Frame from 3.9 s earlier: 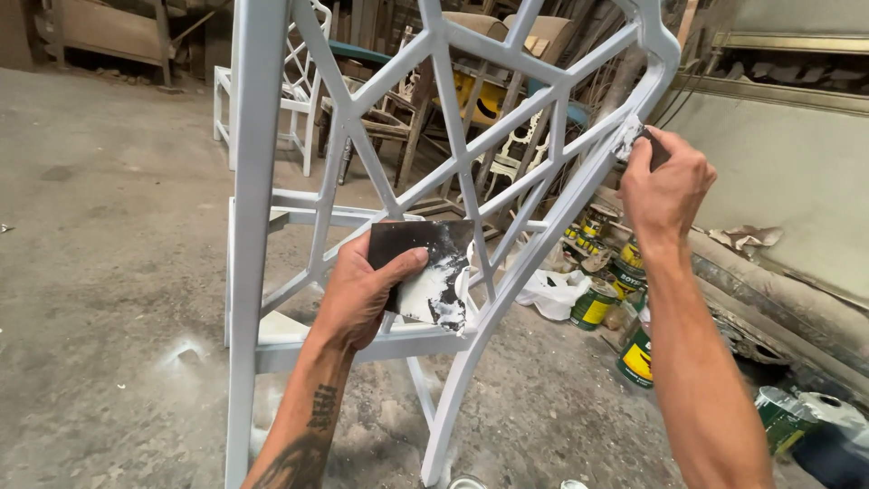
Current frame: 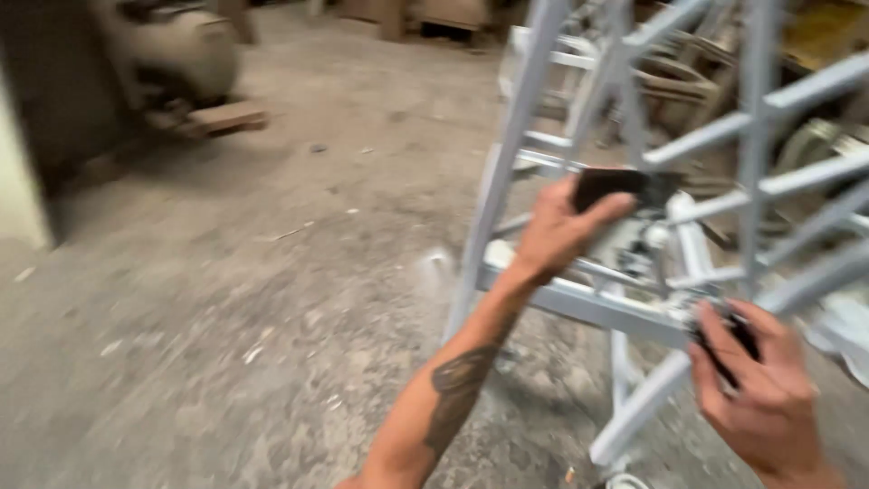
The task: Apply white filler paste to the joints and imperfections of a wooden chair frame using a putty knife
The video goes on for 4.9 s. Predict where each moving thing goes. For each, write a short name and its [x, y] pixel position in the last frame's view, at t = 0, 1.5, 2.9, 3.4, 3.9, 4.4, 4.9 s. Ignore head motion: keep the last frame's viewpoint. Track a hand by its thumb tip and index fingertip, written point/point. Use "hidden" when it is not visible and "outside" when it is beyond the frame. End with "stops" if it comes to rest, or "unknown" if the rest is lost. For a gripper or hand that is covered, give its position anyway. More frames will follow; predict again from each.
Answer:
wide black scraper plate with white filler: [625, 217] [633, 192] [629, 180] [624, 179] [615, 180] [602, 176] [613, 182]
small putty knife: [720, 326] outside outside outside outside outside outside
left hand: [628, 202]/[633, 179] [641, 171]/[632, 157] [634, 159]/[627, 144] [634, 154]/[623, 138] [632, 155]/[621, 144] [611, 151]/[607, 142] [621, 157]/[620, 144]
right hand: [698, 346]/[703, 310] outside outside outside outside outside outside

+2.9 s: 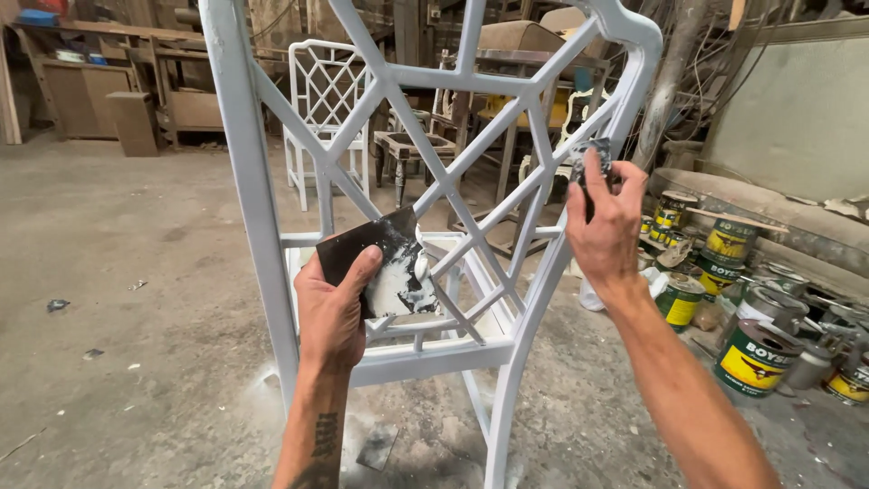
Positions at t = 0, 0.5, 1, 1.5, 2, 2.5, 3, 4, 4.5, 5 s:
wide black scraper plate with white filler: [380, 265] [375, 266] [366, 270] [354, 270] [366, 272] [362, 274] [345, 272] [270, 253] stops
small putty knife: [592, 164] [596, 162] [583, 149] [559, 164] [573, 179] [538, 183] [545, 228] [543, 199] [564, 189] [526, 213]
left hand: [375, 247]/[366, 236] [372, 245]/[361, 233] [369, 247]/[360, 239] [351, 248]/[347, 240] [362, 250]/[360, 239] [361, 250]/[357, 240] [343, 252]/[334, 246] [257, 237]/[249, 239] stops
right hand: [576, 185]/[586, 155] [581, 174]/[595, 152] [580, 163]/[588, 143] [554, 180]/[564, 162] [563, 189]/[570, 177] [535, 200]/[543, 188] [540, 248]/[544, 216] [535, 219]/[531, 189] [552, 207]/[555, 175] [515, 233]/[517, 202]

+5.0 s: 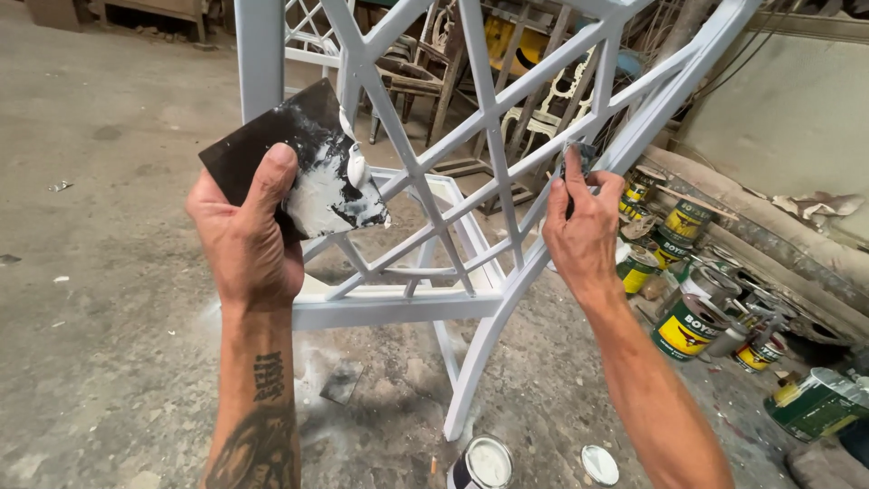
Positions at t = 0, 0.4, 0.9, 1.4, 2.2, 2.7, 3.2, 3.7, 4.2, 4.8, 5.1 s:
wide black scraper plate with white filler: [296, 163] [289, 160] [283, 158] [277, 158] [274, 187] stops
small putty knife: [576, 163] [616, 157] [607, 152] [610, 177] [572, 162] [557, 176] [537, 194] [604, 152] [564, 174] [516, 205] [569, 207]
left hand: [286, 137]/[273, 138] [279, 133]/[266, 136] [272, 133]/[255, 133] [265, 135]/[249, 129] [261, 158]/[256, 160] [267, 155]/[262, 162] [266, 155]/[261, 159] stops
right hand: [561, 183]/[567, 148] [610, 176]/[619, 147] [597, 169]/[600, 142] [599, 198]/[613, 161] [557, 183]/[563, 146] [543, 195]/[546, 164] [525, 211]/[528, 185] [582, 167]/[596, 136] [547, 185]/[557, 151] [498, 224]/[505, 192] [580, 213]/[563, 211]

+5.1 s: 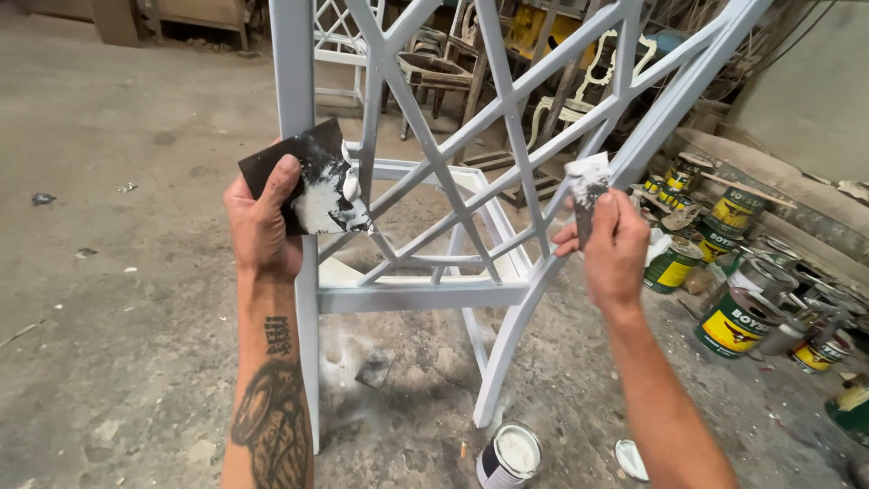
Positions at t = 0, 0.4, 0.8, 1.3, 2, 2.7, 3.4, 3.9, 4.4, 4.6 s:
wide black scraper plate with white filler: [308, 178] [310, 177] [307, 178] [410, 194] [504, 285] [492, 311] [377, 156] [312, 171] stops
small putty knife: [589, 190] [647, 128] [599, 147] [579, 214] [551, 315] [539, 337] [504, 276] [520, 214] [513, 202] [513, 207]
left hand: [298, 150]/[293, 146] [297, 152]/[290, 143] [294, 152]/[287, 141] [391, 170]/[383, 174] [507, 265]/[493, 250] [495, 304]/[489, 284] [365, 141]/[345, 136] [295, 133]/[294, 129] [303, 137]/[302, 134] [302, 139]/[302, 137]
right hand: [600, 195]/[584, 194] [659, 137]/[645, 139] [609, 155]/[600, 161] [586, 225]/[579, 225] [540, 339]/[541, 307] [532, 361]/[529, 326] [495, 295]/[497, 265] [495, 215]/[528, 204] [489, 194]/[522, 187] [491, 204]/[520, 193]

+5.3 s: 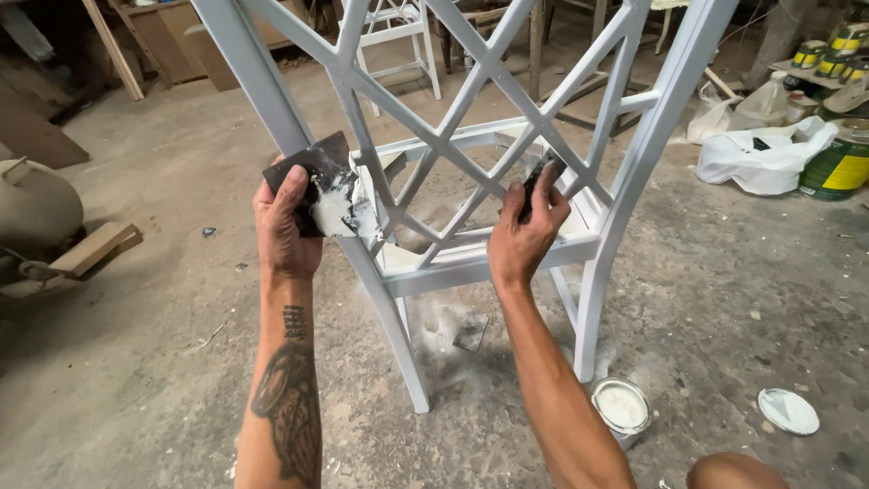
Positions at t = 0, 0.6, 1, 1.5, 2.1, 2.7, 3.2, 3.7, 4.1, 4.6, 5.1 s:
small putty knife: [538, 181] [543, 181] [557, 181] [567, 190] [546, 163] [513, 156] [569, 76] [522, 53] [526, 62] [535, 32] [543, 32]
left hand: [300, 169]/[300, 162] [300, 168]/[300, 161] [300, 167]/[299, 158] [299, 166]/[298, 159] [296, 166]/[297, 158] [295, 165]/[295, 159] [283, 168]/[279, 149] [302, 159]/[301, 159] stops
right hand: [519, 185]/[550, 165] [524, 188]/[554, 169] [534, 185]/[565, 168] [549, 192]/[575, 176] [531, 162]/[554, 152] [505, 161]/[524, 144] [553, 113]/[567, 58] [514, 88]/[497, 43] [518, 89]/[502, 57] [534, 66]/[515, 24] [541, 69]/[523, 27]

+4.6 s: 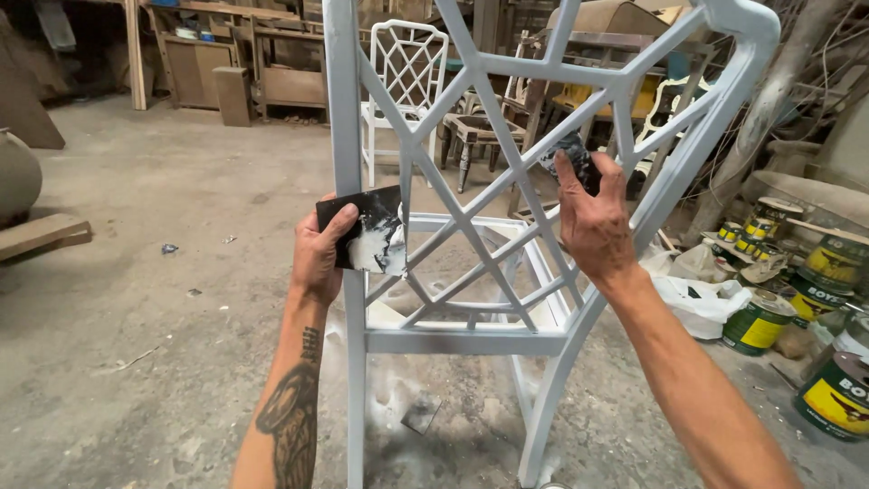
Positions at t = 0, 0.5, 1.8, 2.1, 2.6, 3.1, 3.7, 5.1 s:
wide black scraper plate with white filler: [364, 231] [363, 231] [365, 231] [366, 231] [364, 234] [348, 236] [440, 247] [375, 242]
small putty knife: [570, 160] [575, 161] [598, 140] [562, 164] [548, 194] [586, 177] [506, 272] [612, 132]
left hand: [358, 201]/[355, 198] [357, 202]/[356, 201] [358, 203]/[356, 197] [358, 202]/[355, 198] [358, 201]/[356, 196] [337, 218]/[328, 199] [436, 238]/[436, 219] [355, 222]/[349, 212]
right hand: [563, 183]/[557, 151] [568, 186]/[562, 154] [569, 165]/[579, 122] [535, 190]/[542, 146] [535, 216]/[535, 181] [572, 202]/[584, 163] [505, 299]/[495, 262] [605, 160]/[601, 120]

